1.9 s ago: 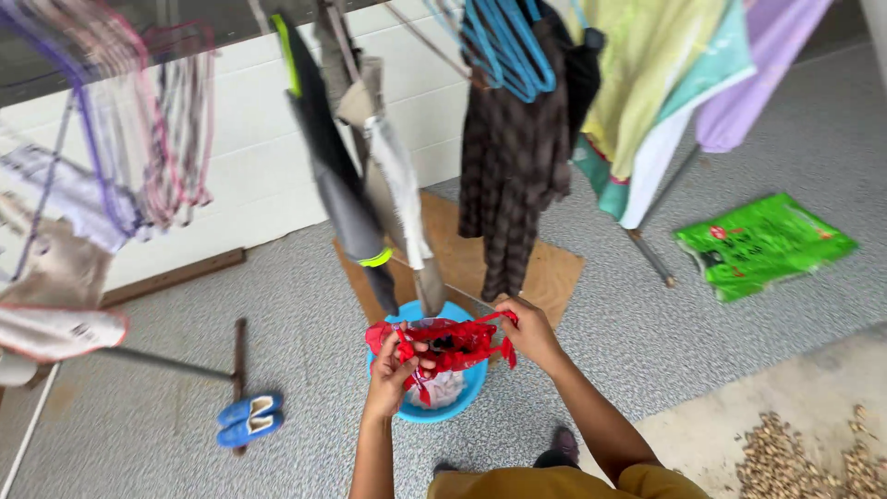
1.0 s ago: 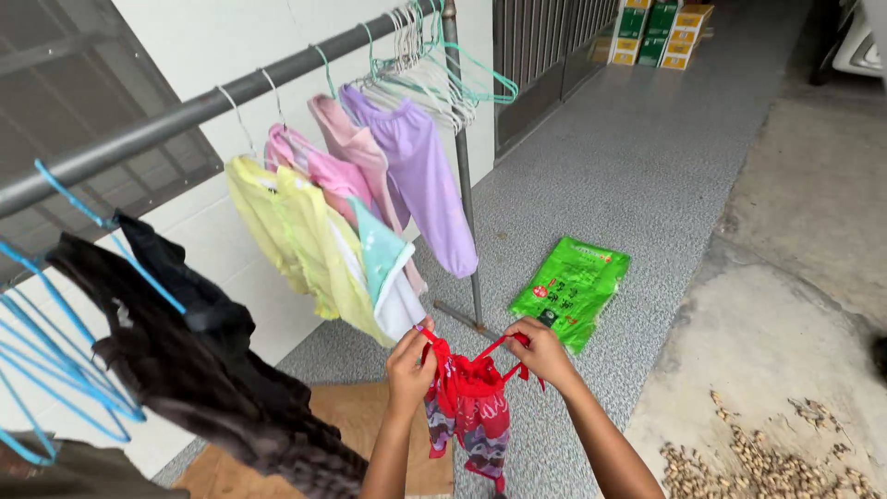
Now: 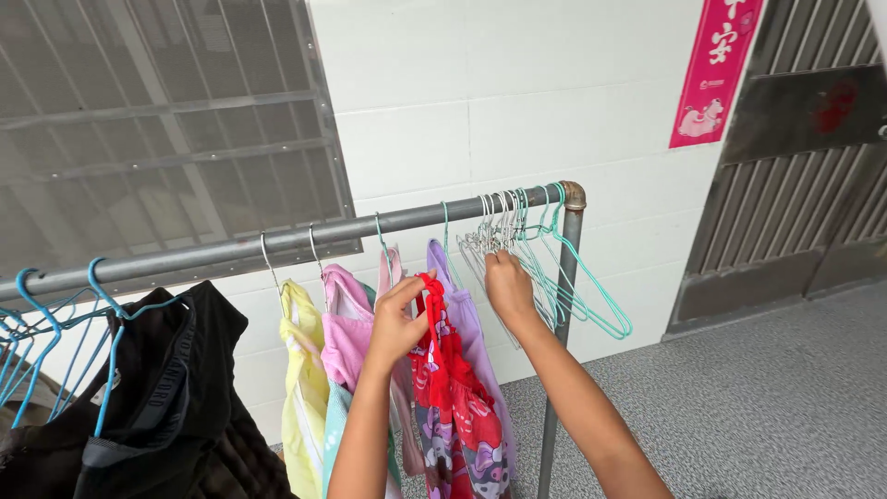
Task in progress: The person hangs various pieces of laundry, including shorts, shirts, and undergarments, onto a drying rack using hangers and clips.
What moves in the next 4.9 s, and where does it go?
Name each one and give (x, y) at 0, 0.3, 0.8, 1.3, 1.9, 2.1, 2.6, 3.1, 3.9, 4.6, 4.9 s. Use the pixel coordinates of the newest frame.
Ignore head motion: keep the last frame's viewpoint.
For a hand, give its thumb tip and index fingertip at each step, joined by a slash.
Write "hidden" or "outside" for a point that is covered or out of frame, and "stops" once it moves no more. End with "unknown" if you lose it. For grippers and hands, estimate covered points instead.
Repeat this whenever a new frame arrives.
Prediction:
red patterned strappy garment: (455, 395) (451, 395) outside outside outside outside hidden outside outside outside outside
white wire hanger: (485, 256) (481, 264) (518, 424) outside outside outside outside hidden outside outside outside
left hand: (438, 305)/(434, 272) (440, 312)/(432, 282) (432, 449)/(427, 422) outside outside outside unknown
right hand: (491, 269)/(490, 261) (486, 254)/(486, 247) (524, 429)/(519, 413) outside outside outside outside outside outside outside outside

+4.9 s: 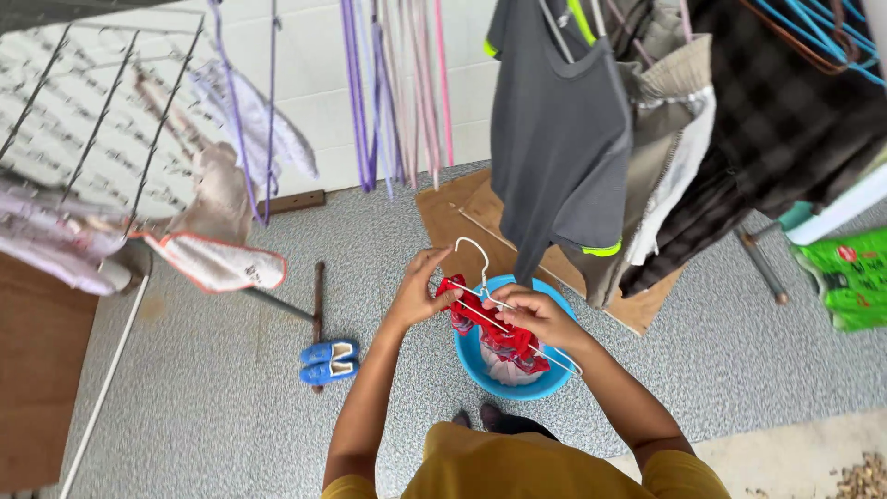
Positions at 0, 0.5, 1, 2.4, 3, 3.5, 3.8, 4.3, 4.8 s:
red patterned strappy garment: (499, 330) (604, 362) (780, 352) outside outside hidden hidden hidden hidden
white wire hanger: (492, 305) (670, 318) (791, 274) hidden hidden hidden hidden hidden hidden
pink printed underwear: (534, 343) (534, 343) (534, 343) (534, 343) (534, 343) (528, 337) (526, 341) (520, 347) (515, 348)
left hand: (462, 294)/(450, 250) (613, 313)/(622, 266) (764, 225)/(750, 175) (727, 108)/(721, 83) (523, 364)/(510, 363) (502, 368)/(492, 360) (500, 373)/(491, 365) (501, 367)/(488, 356) (534, 371)/(522, 365)
right hand: (503, 315)/(494, 316) (687, 336)/(680, 354) (808, 296)/(795, 314) (886, 42)/outside (574, 328)/(572, 324) (529, 351)/(522, 338) (527, 352)/(525, 351) (516, 360)/(510, 344) (525, 357)/(528, 347)

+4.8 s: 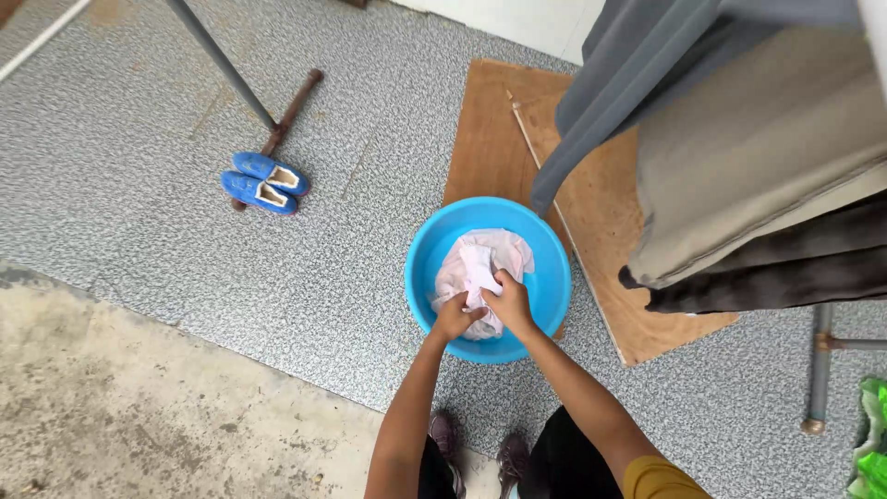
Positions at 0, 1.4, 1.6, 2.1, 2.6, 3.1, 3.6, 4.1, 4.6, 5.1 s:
pink printed underwear: (478, 274) (388, 400) (393, 364) (397, 340) (406, 331) (372, 415) (396, 478) (293, 389) (450, 429) (328, 419)
left hand: (484, 313)/(475, 299) (358, 379)/(322, 344) (361, 394)/(325, 384) (302, 399)/(331, 364) (377, 364)/(386, 311) outside/(306, 492) outside/(294, 493) outside (340, 468)/(322, 466) outside
right hand: (482, 291)/(493, 283) (385, 306)/(374, 309) (405, 295)/(383, 301) (418, 254)/(402, 268) (413, 329)/(377, 346) (506, 352)/(496, 340) (547, 432)/(519, 424) (399, 273)/(389, 270) (474, 319)/(466, 317) (408, 271)/(398, 252)

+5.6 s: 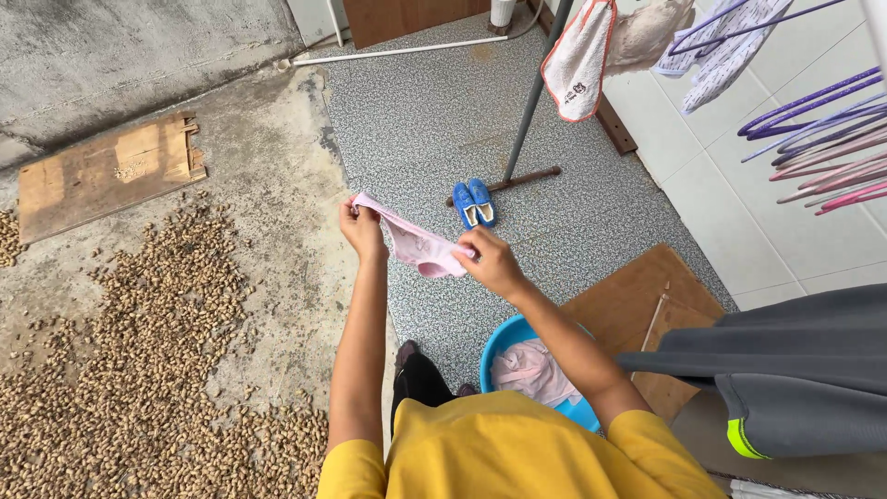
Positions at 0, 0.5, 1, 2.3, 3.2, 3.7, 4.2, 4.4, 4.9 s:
pink printed underwear: (419, 244) (396, 155) (429, 120) (477, 4) outside outside outside outside outside
left hand: (364, 197)/(363, 194) (357, 111)/(376, 113) (419, 157)/(410, 131) outside outside outside outside outside outside
right hand: (453, 257)/(460, 247) (442, 154)/(439, 139) (439, 118)/(438, 107) (511, 18)/(519, 15) outside outside outside outside outside

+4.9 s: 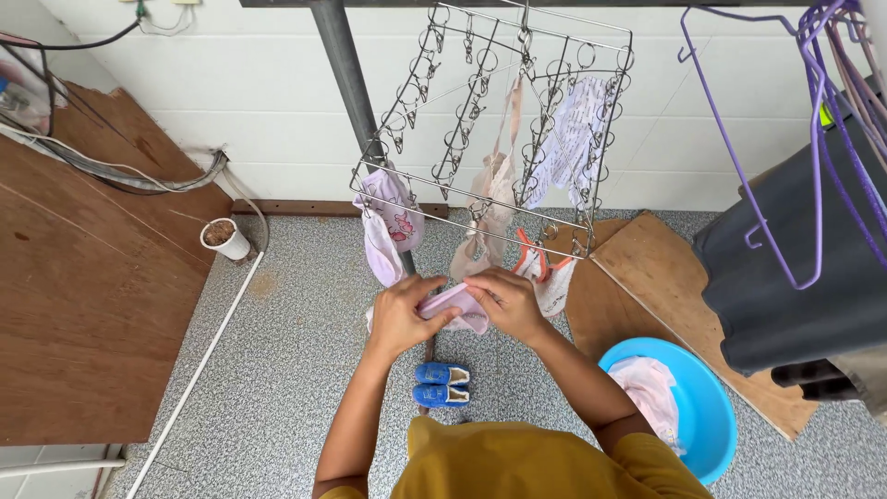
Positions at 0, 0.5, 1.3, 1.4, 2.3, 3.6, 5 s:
pink printed underwear: (455, 308) (375, 279) (412, 237) (420, 239) (441, 272) (492, 307) (513, 286)
metal multi-clip hanger: (499, 125) (536, 139) (515, 130) (516, 128) (527, 141) (544, 134) (548, 123)
left hand: (446, 305)/(439, 281) (341, 247)/(338, 231) (374, 203)/(383, 202) (381, 204)/(389, 202) (437, 223)/(445, 219) (509, 274)/(509, 268) (515, 236)/(511, 227)
right hand: (467, 289)/(466, 279) (363, 229)/(360, 212) (513, 252)/(526, 259) (538, 243)/(548, 251) (564, 243)/(568, 239) (521, 246)/(535, 246) (518, 242)/(519, 225)

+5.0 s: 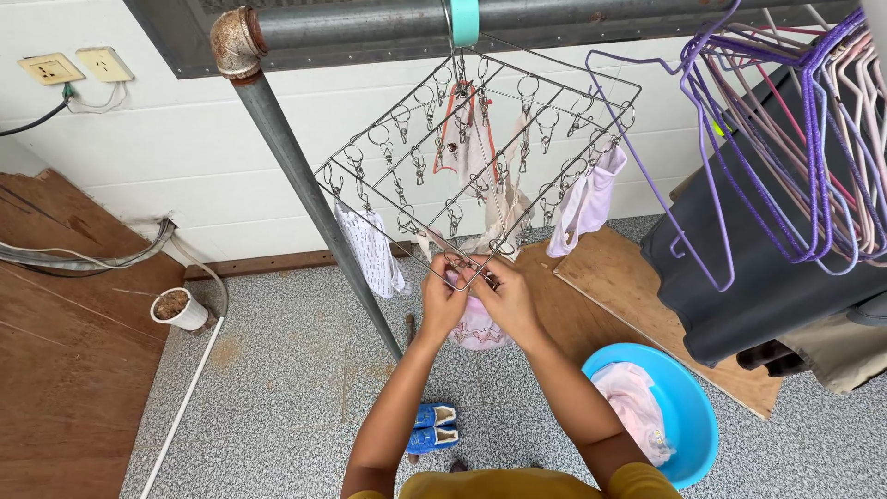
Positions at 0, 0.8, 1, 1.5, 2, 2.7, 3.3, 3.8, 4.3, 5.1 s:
pink printed underwear: (474, 316) (463, 322) (455, 324) (459, 325) (461, 332) (316, 296) hidden hidden hidden hidden
pale pink shorts: (632, 408) (632, 408) (632, 408) (632, 408) (632, 408) (632, 408) (632, 408) (623, 412) (679, 456) outside
metal multi-clip hanger: (478, 159) (477, 161) (478, 162) (482, 163) (478, 184) (478, 184) hidden hidden hidden hidden
left hand: (467, 268)/(461, 260) (444, 299)/(435, 242) (451, 303)/(440, 240) (462, 303)/(457, 239) (429, 297)/(427, 298) (492, 371)/(475, 356) (620, 435)/(613, 408) (618, 435)/(609, 412) (637, 448)/(647, 432) outside
right hand: (470, 274)/(470, 257) (463, 273)/(467, 266) (464, 272)/(466, 271) (463, 274)/(465, 274) (470, 340)/(461, 315) (632, 435)/(633, 416) (664, 478)/(665, 473) (612, 452)/(613, 446) (678, 469)/(702, 448) outside

